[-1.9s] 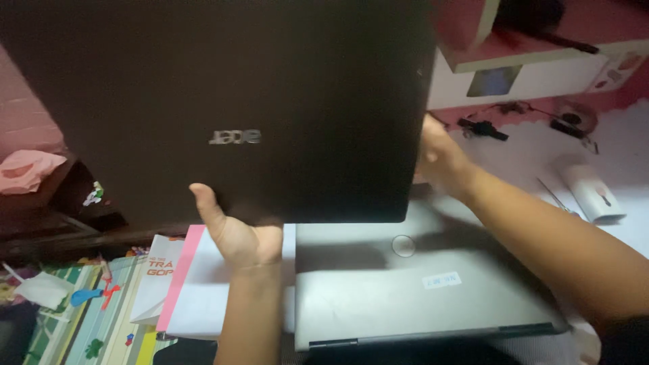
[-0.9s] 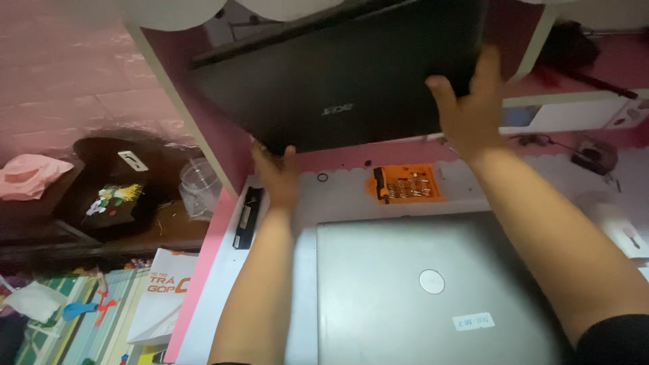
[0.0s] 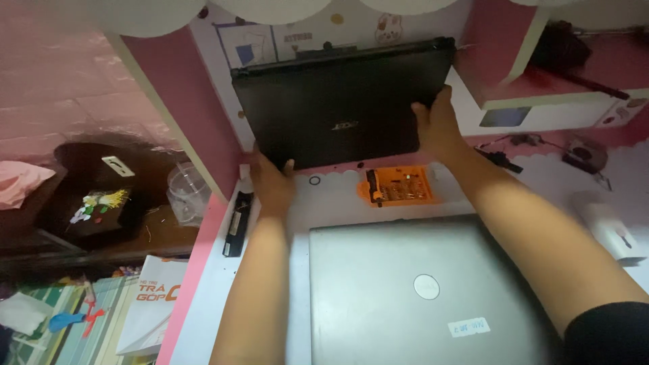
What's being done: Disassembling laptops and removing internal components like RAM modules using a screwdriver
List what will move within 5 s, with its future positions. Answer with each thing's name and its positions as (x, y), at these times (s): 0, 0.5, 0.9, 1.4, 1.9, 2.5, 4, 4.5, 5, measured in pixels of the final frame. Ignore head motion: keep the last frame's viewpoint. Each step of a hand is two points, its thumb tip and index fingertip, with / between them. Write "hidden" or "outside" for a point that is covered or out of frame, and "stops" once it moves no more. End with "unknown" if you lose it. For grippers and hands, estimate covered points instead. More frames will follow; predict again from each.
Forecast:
black Acer laptop: (343, 112) (339, 104) (344, 114) (365, 124) stops
silver Dell laptop: (429, 294) (429, 294) (429, 294) (429, 294) (431, 299) (433, 213) (435, 285) (430, 284) (431, 291)
left hand: (289, 158)/(257, 144) (299, 166)/(254, 138) (302, 165)/(257, 137) (327, 167)/(317, 136) outside/(366, 311) (350, 269)/(324, 250) (336, 225)/(328, 241) (343, 231)/(330, 262) (342, 239)/(307, 266)
right hand: (415, 94)/(444, 83) (412, 97)/(429, 91) (415, 99)/(423, 98) (536, 265)/(515, 220) outside/(543, 306) (581, 220)/(578, 222) (509, 217)/(510, 233) (496, 236)/(527, 250) (483, 237)/(534, 239)

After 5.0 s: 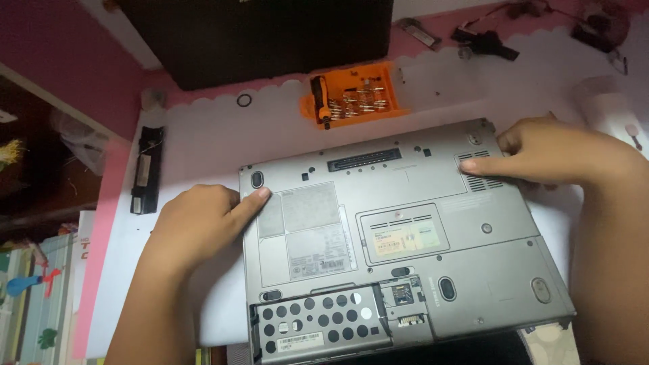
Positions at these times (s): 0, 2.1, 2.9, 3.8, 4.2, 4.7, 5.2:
orange screwdriver bit case with clear lid: (352, 95) (352, 95) (352, 95) (351, 99) (317, 109) stops
left hand: (267, 193)/(222, 235) (312, 160)/(299, 144) (319, 173)/(329, 132) (319, 168)/(326, 138) (335, 190)/(340, 130) (349, 204)/(361, 164) (336, 194)/(332, 142)

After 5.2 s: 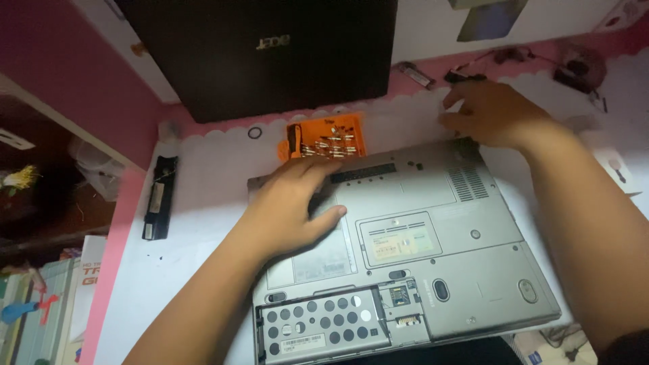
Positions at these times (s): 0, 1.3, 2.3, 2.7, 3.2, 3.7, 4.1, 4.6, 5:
silver Dell laptop: (393, 248) (394, 263) (400, 256) (398, 255) (399, 257) (398, 259) (399, 259) (399, 264) (398, 257)
orange screwdriver bit case with clear lid: (326, 139) (342, 142) (336, 139) stops
blue-handled screwdriver: hidden hidden (514, 112) (495, 112) (471, 145) (478, 157) (476, 168) (423, 201) (432, 202)
left hand: (341, 210)/(337, 165) (307, 173)/(308, 140) (335, 188)/(336, 178) (334, 188)/(335, 180) (334, 189)/(332, 179) (335, 189)/(330, 180) (335, 189)/(332, 178) (337, 191)/(337, 181) (414, 221)/(399, 219)
right hand: (444, 118)/(446, 112) (477, 118)/(492, 133) (562, 73)/(540, 62) (502, 111)/(495, 102) (481, 134)/(477, 124) (495, 154)/(475, 128) (473, 159)/(472, 142) (426, 233)/(406, 207) (445, 213)/(404, 176)

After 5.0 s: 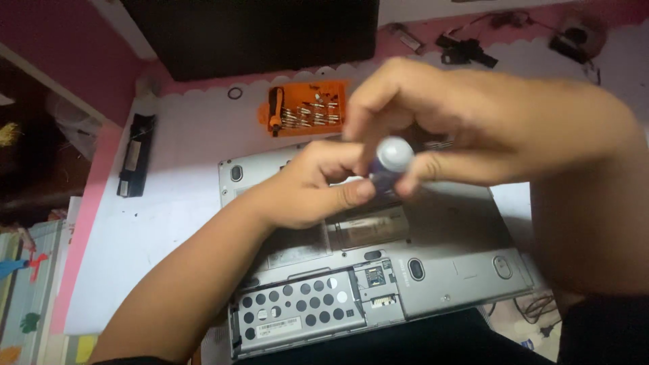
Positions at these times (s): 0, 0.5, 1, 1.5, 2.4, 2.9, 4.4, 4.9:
blue-handled screwdriver: (386, 170) (386, 162) (376, 153) (378, 147) (367, 162) (362, 145) (375, 153) (379, 150)
left hand: (373, 191)/(361, 189) (394, 200)/(376, 180) (389, 188)/(365, 164) (388, 190)/(372, 146) (388, 202)/(371, 156) (376, 195)/(380, 154) (383, 188)/(375, 157) (379, 182)/(396, 117)
right hand: (398, 183)/(354, 143) (393, 177)/(370, 138) (393, 176)/(353, 117) (393, 153)/(350, 108) (366, 176)/(338, 141) (365, 142)/(333, 68) (393, 149)/(365, 123) (400, 133)/(362, 135)

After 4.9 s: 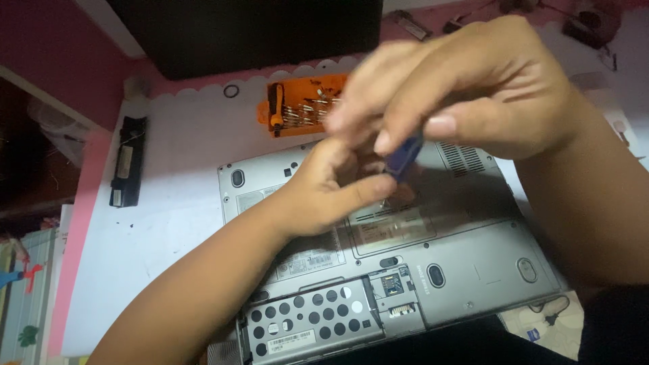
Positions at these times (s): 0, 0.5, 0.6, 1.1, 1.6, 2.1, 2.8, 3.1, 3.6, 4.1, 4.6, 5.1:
blue-handled screwdriver: (403, 157) (409, 162) (403, 150) (398, 170) (398, 177) (399, 165) (400, 165) (398, 163) (404, 161) (414, 163) (399, 145) (448, 115)
left hand: (400, 191)/(415, 118) (395, 186)/(404, 166) (400, 190)/(393, 153) (403, 202)/(405, 151) (403, 211)/(415, 167) (400, 194)/(407, 184) (400, 199)/(396, 155) (404, 203)/(407, 155) (396, 191)/(407, 155) (405, 193)/(410, 173) (408, 193)/(397, 167) (359, 121)/(379, 118)
right hand: (436, 142)/(387, 142) (433, 167)/(396, 131) (423, 129)/(390, 115) (432, 177)/(385, 146) (421, 189)/(385, 149) (413, 158)/(388, 138) (412, 152)/(379, 122) (421, 163)/(391, 127) (426, 149)/(391, 128) (454, 171)/(419, 140) (421, 141)/(393, 97) (470, 79)/(471, 42)

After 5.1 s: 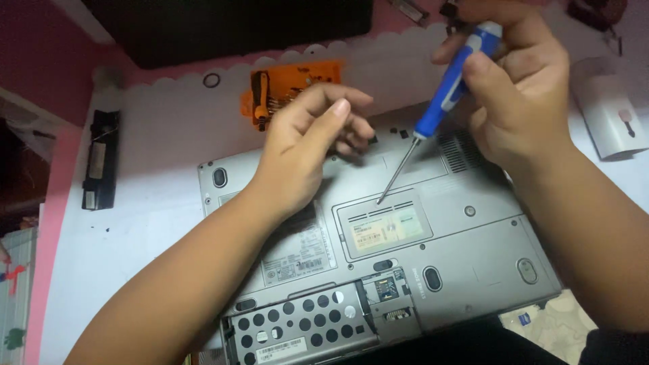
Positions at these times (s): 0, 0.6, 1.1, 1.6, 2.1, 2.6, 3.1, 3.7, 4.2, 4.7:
orange screwdriver bit case with clear lid: (292, 87) (292, 87) (292, 87) (292, 87) (248, 91) (228, 111) (225, 115) (236, 114) stops
blue-handled screwdriver: (444, 99) (451, 78) (493, 39) (491, 39) (494, 33) (482, 41) (484, 41) (465, 89) (472, 67) (456, 75)
gray RAM cover with sticker: (384, 224) (384, 224) (384, 224) (384, 224) (384, 224) (384, 224) (384, 224) (384, 224) (379, 199) (356, 145)
small silver screw: (379, 202) (384, 171) (375, 134) hidden hidden hidden (360, 94) stops
left hand: (345, 108)/(369, 104) (378, 167)/(385, 164) (369, 136)/(379, 127) (359, 78)/(370, 75) (341, 70)/(342, 74) (346, 75)/(361, 70) (350, 70)/(365, 66) (371, 255)/(361, 183) (360, 219)/(363, 192) (340, 172)/(327, 161)
right hand: (469, 59)/(470, 16) (482, 19)/(479, 20) outside/(553, 5) (530, 13)/(536, 19) (530, 14)/(543, 25) (519, 17)/(527, 26) (521, 15)/(526, 21) (473, 46)/(491, 21) (491, 20)/(495, 19) (421, 157)/(431, 97)

